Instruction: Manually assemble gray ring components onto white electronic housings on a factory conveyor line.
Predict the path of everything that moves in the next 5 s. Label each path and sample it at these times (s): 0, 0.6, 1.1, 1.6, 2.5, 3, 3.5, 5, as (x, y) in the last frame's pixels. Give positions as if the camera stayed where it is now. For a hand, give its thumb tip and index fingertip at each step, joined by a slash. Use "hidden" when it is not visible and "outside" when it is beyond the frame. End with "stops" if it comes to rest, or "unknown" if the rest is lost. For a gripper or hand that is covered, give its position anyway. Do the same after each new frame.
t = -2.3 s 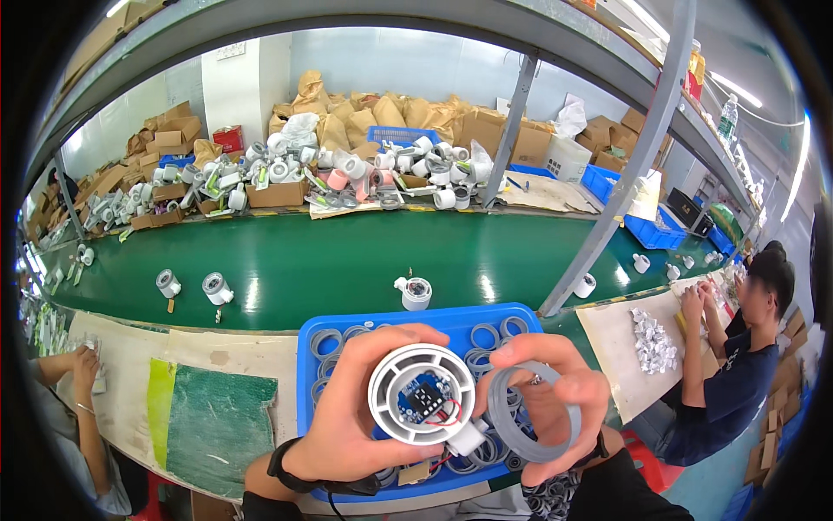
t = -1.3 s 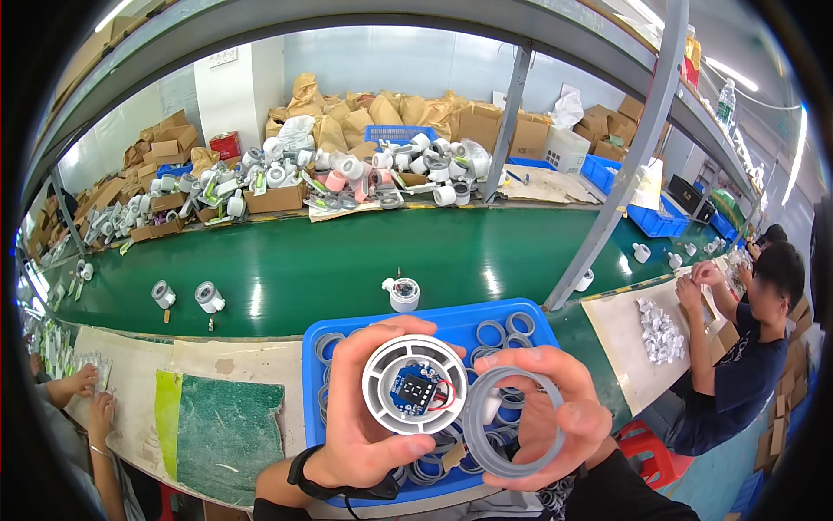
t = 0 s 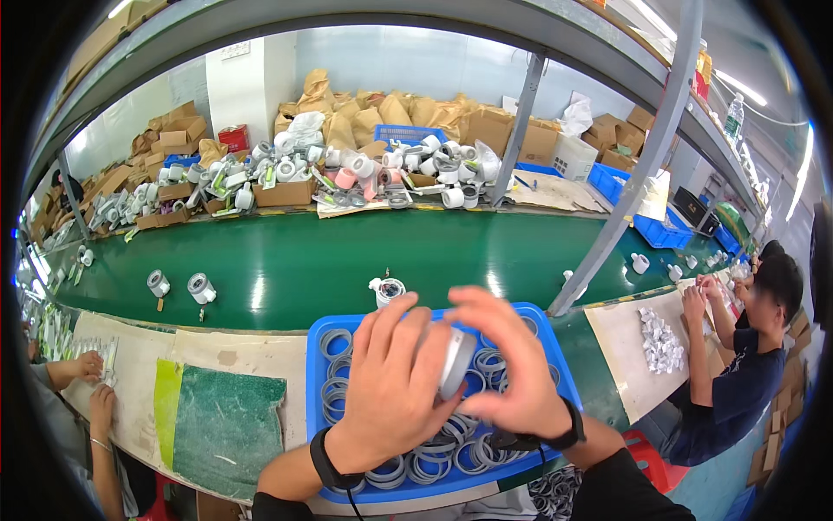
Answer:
white round housing with circuit board: (436, 361) (383, 345) (436, 277) (447, 280) stops
gray plastic ring: (458, 365) (419, 338) (440, 266) (440, 274) stops
white round housing with circuit board: (389, 292) (389, 292) (389, 292) (355, 285) (617, 499) outside (518, 439) (486, 415)
gray plastic ring: hidden hidden hidden hidden (480, 329) (494, 375) (550, 437) (486, 428)
left hand: (446, 376)/(441, 324) (450, 355)/(416, 299) (336, 285)/(317, 243) (313, 298)/(308, 256) (438, 475)/(378, 400) outside/(376, 464) (499, 488)/(453, 424) (497, 445)/(477, 405)
right hand: (448, 394)/(455, 313) (434, 361)/(413, 284) (445, 288)/(439, 254) (382, 303)/(353, 287) (487, 322)/(486, 320) (509, 396)/(491, 381) (560, 474)/(540, 399) (498, 460)/(493, 412)

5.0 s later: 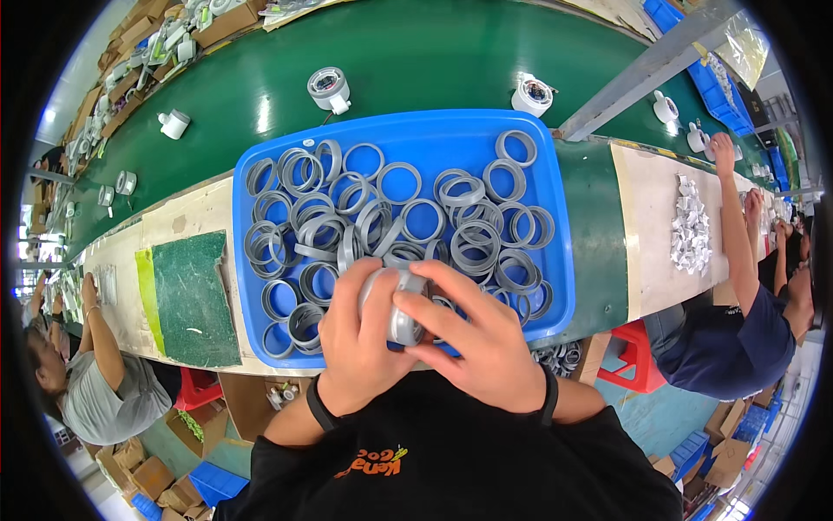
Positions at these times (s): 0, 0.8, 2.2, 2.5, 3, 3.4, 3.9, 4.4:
white round housing with circuit board: (387, 306) (401, 98) hidden hidden (370, 84) (306, 96) stops
gray plastic ring: (410, 306) (389, 100) hidden hidden (368, 77) (302, 90) stops
left hand: (431, 325)/(397, 275) (397, 128)/(379, 78) (77, 193)/(58, 140) (131, 113)/(123, 54) (369, 101)/(357, 68) (319, 161)/(318, 115) (362, 321)/(355, 309) (440, 318)/(427, 300)
right hand: (420, 355)/(407, 297) (526, 278)/(528, 230) (565, 249)/(554, 228) (534, 255)/(522, 234) (525, 286)/(518, 263) (513, 253)/(503, 222) (444, 232)/(415, 221) (481, 223)/(458, 204)

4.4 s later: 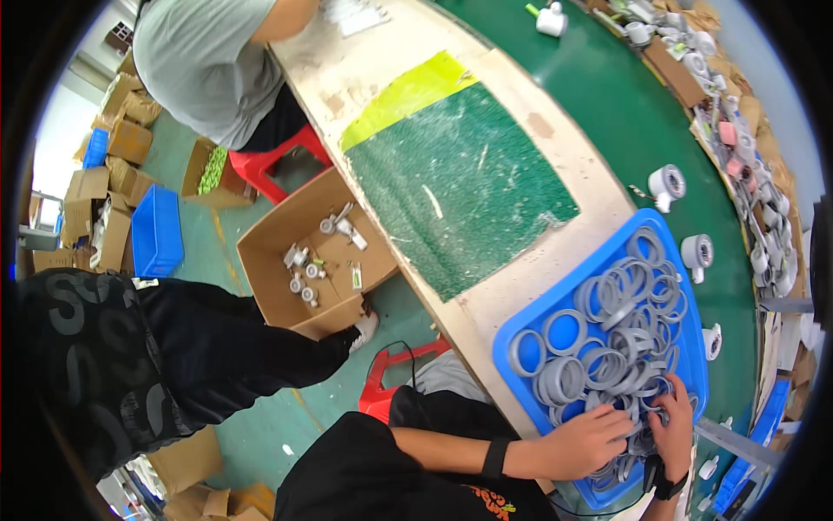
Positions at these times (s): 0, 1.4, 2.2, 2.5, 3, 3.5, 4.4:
white round housing with circuit board: (711, 341) (689, 313) (665, 450) (665, 464) (645, 485) (650, 483) (617, 430)
gray plastic ring: hidden hidden (679, 495) (656, 503) (646, 513) (647, 517) (619, 442)
left hand: (607, 456)/(616, 442) (577, 438)/(588, 437) (644, 490)/(694, 423) (648, 516)/(683, 435) outside/(675, 451) outside/(677, 446) (611, 454)/(657, 434)
right hand: (650, 423)/(659, 404) (695, 322)/(692, 300) outside/(717, 489) outside/(693, 508) outside outside (617, 477)/(656, 465)

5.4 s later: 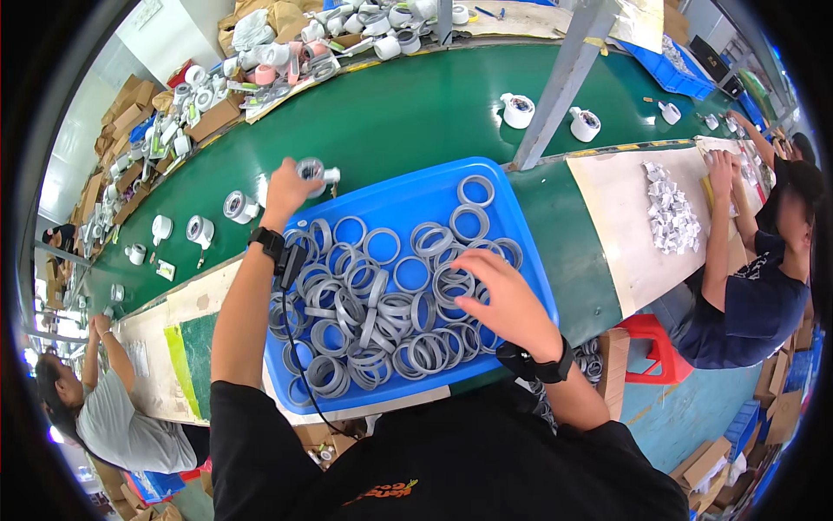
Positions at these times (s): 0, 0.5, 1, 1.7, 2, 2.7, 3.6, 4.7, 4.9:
white round housing with circuit board: (311, 176) (196, 232) stops
gray plastic ring: (308, 171) (191, 230) stops
gray plastic ring: hidden hidden hidden (536, 277) (519, 252) hidden hidden hidden (405, 343)
left hand: (321, 178)/(296, 165) (336, 285)/(323, 241) (313, 169)/(309, 158) (359, 194)/(354, 183) (366, 71)/(366, 72) (379, 150)/(376, 145) (387, 44)/(379, 36) (357, 370)/(342, 333) (416, 379)/(376, 318)
right hand: (463, 300)/(460, 265) (476, 271)/(468, 259) (477, 287)/(472, 272) (530, 265)/(527, 250) (515, 257)/(512, 243) (499, 201)/(495, 186) (488, 215)/(482, 195) (439, 284)/(437, 274) (412, 318)/(412, 309)

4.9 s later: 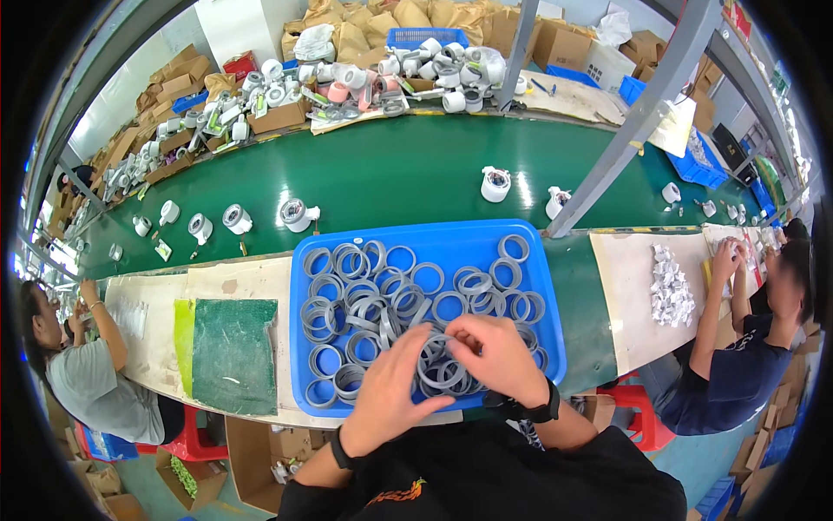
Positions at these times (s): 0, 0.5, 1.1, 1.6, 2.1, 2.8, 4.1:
white round housing with circuit board: (495, 185) (495, 185) (495, 185) (495, 185) (495, 185) (409, 220) (396, 371)
gray plastic ring: (442, 361) (446, 372) (443, 374) (443, 361) (533, 195) (427, 212) (461, 374)
left hand: (444, 396)/(426, 333) (464, 401)/(445, 333) (455, 405)/(445, 346) (458, 390)/(439, 334) (427, 379)/(408, 330) (418, 370)/(381, 326) (420, 413)/(376, 330)
right hand: (453, 340)/(455, 332) (464, 368)/(420, 343) (445, 390)/(421, 347) (442, 400)/(431, 330) (517, 235)/(519, 171) (427, 235)/(408, 203) (454, 429)/(470, 356)

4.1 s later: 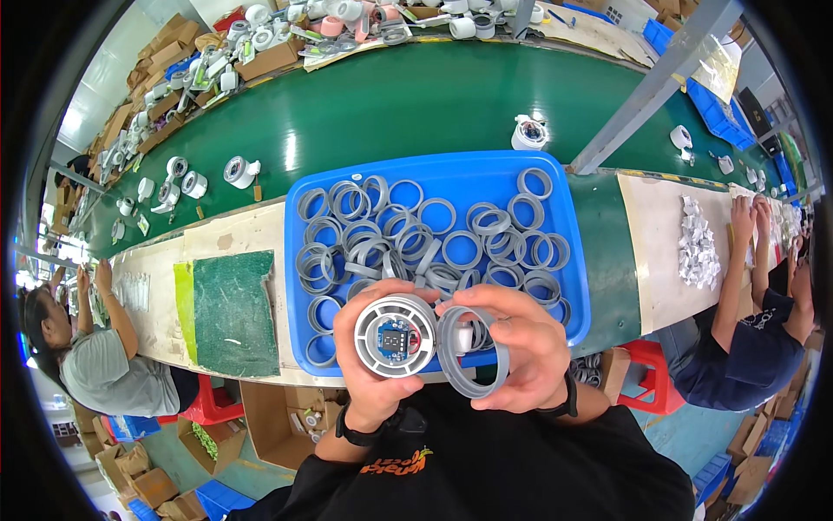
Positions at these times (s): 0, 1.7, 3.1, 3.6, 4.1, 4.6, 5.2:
white round housing with circuit board: (394, 336) (413, 352) (357, 113) (312, 159) stops
gray plastic ring: (471, 352) (396, 369) (352, 103) (306, 155) stops
left hand: (422, 390)/(370, 285) (476, 354)/(461, 301) (405, 331)/(389, 307) (442, 332)/(432, 318) (449, 325)/(436, 313) (442, 324)/(431, 315) (432, 330)/(421, 321)
right hand: (462, 407)/(483, 325) (451, 308)/(426, 264) (389, 111)/(376, 82) (470, 231)/(465, 218) (487, 233)/(478, 229) (493, 245)/(477, 235) (488, 215)/(485, 201)

